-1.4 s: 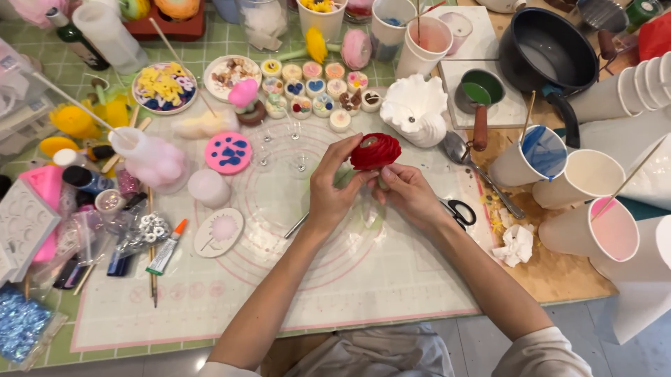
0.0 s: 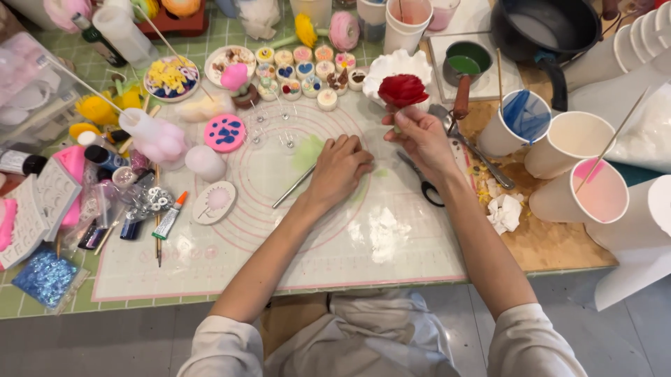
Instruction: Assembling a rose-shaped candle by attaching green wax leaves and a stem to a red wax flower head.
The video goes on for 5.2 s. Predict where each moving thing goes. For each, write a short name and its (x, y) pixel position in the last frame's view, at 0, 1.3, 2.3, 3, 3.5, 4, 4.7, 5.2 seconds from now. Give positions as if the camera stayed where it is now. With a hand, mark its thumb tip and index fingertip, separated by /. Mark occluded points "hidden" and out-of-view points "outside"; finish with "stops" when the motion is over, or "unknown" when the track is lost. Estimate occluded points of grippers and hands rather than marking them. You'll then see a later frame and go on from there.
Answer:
red wax rose with green stem: (403, 92) (399, 91) (397, 86) (397, 87) (393, 92) (394, 93) (386, 100) (392, 98)
left hand: (370, 168)/(370, 161) (387, 98)/(386, 96) (382, 118)/(385, 110) (379, 114)/(380, 115) (388, 107)/(383, 103) (388, 106)/(381, 95) (386, 115)/(386, 88) (389, 115)/(392, 80)
right hand: (399, 116)/(390, 113) (396, 115)/(382, 117) (395, 115)/(391, 106) (394, 117)/(392, 106) (393, 118)/(378, 118) (392, 118)/(377, 124) (391, 120)/(378, 132) (394, 117)/(382, 130)

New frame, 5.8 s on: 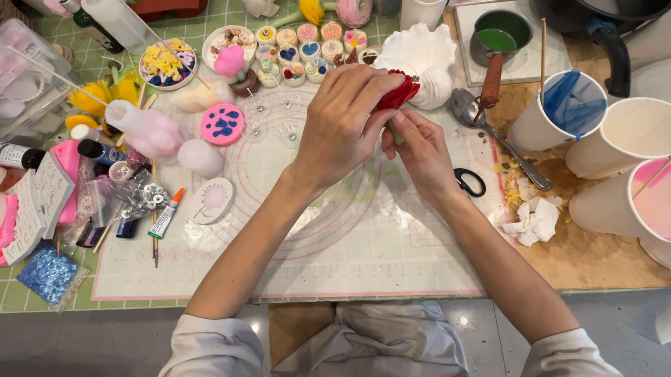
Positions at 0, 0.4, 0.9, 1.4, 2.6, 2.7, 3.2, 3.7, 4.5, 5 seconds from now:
red wax rose with green stem: (397, 94) (394, 90) (380, 98) (394, 91) (392, 103) (392, 103) (395, 101) (386, 99) (398, 100) (393, 100)
left hand: (391, 112)/(395, 79) (391, 119)/(361, 55) (381, 121)/(348, 69) (363, 130)/(371, 131) (376, 144)/(380, 137) (378, 146)/(381, 137) (377, 144)/(377, 136) (373, 140)/(375, 131) (377, 140)/(379, 134) (368, 135)/(377, 130)
right hand: (400, 115)/(384, 124) (403, 116)/(384, 126) (394, 120)/(374, 138) (387, 118)/(376, 116) (387, 123)/(372, 127) (387, 123)/(373, 129) (391, 122)/(373, 125) (383, 120)/(367, 123) (391, 120)/(376, 125) (384, 125)/(375, 127)

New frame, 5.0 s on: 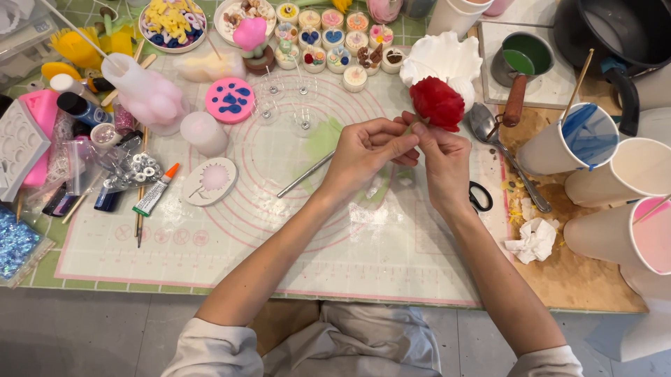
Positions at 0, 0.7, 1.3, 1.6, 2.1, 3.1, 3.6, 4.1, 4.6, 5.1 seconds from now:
red wax rose with green stem: (436, 105) (430, 109) (436, 113) (441, 108) (428, 103) (411, 116) (408, 121) (408, 117) stops
left hand: (408, 137)/(414, 133) (401, 137)/(406, 137) (401, 138)/(410, 143) (405, 134)/(416, 142) (403, 126)/(406, 136) (385, 127)/(389, 125) (383, 128)/(387, 127) (382, 128)/(389, 123) (380, 127)/(385, 126) (380, 128)/(384, 129)
right hand: (419, 128)/(406, 128) (416, 127)/(399, 123) (415, 131)/(393, 121) (423, 126)/(399, 125) (423, 126)/(405, 127) (397, 143)/(398, 125) (394, 144)/(397, 131) (393, 144)/(395, 129) (391, 145)/(393, 130) (395, 143)/(392, 135)

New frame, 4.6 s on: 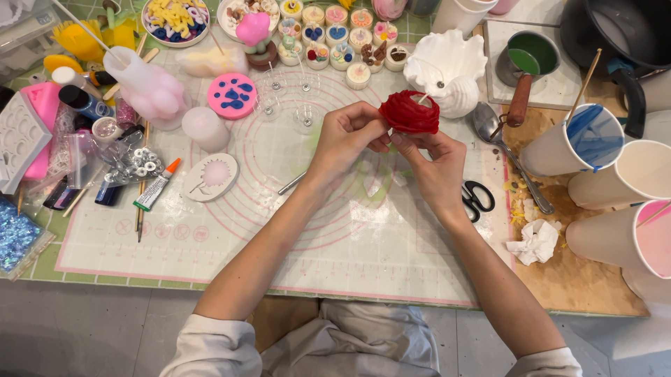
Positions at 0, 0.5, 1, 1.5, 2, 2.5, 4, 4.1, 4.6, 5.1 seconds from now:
left hand: (384, 123)/(389, 122) (384, 124)/(388, 125) (381, 121)/(383, 125) (385, 122)/(389, 121) (390, 125)/(390, 120) (389, 116)/(380, 84) (391, 127)/(388, 96) (392, 126)/(388, 98) (385, 125)/(386, 100) (384, 126)/(383, 103)
right hand: (395, 141)/(397, 125) (399, 139)/(396, 131) (396, 136)/(388, 142) (399, 138)/(392, 133) (404, 138)/(392, 138) (412, 133)/(393, 139) (408, 132)/(390, 143) (408, 133)/(389, 142) (404, 133)/(385, 139) (402, 136)/(385, 140)

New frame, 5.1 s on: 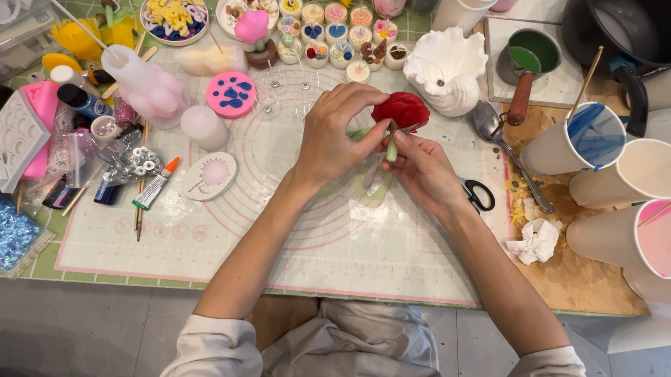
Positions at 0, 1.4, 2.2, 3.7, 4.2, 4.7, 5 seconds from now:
red wax rose with green stem: (401, 113) (400, 114) (404, 113) (403, 112) (411, 98) (412, 94) (402, 101)
left hand: (384, 123)/(384, 100) (385, 121)/(384, 98) (387, 119)/(383, 112) (378, 107)/(373, 98) (348, 108)/(354, 102) (384, 117)/(389, 121) (390, 124)/(391, 123)
right hand: (402, 134)/(386, 138) (400, 134)/(385, 139) (404, 131)/(385, 139) (402, 131)/(388, 143) (404, 132)/(393, 125) (406, 132)/(400, 125) (394, 137)/(381, 126)

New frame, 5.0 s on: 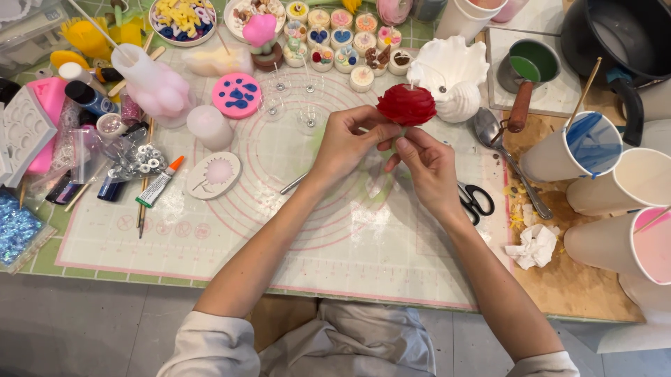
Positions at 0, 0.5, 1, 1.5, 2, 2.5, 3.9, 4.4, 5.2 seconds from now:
red wax rose with green stem: (407, 107) (412, 108) (404, 108) (410, 100) (411, 101) (409, 101) (410, 97) (420, 101) (420, 102)
left hand: (394, 128)/(395, 128) (397, 133)/(408, 128) (397, 135)/(404, 125) (393, 121)/(405, 131) (399, 126)/(406, 134) (400, 129)/(408, 135) (400, 129)/(410, 137) (398, 133)/(409, 127) (400, 130)/(409, 130)
right hand: (398, 141)/(386, 130) (416, 138)/(397, 139) (407, 140)/(391, 142) (418, 134)/(395, 149) (418, 133)/(395, 154) (414, 135)/(392, 156) (424, 129)/(392, 153) (416, 136)/(393, 146) (417, 137)/(394, 152)

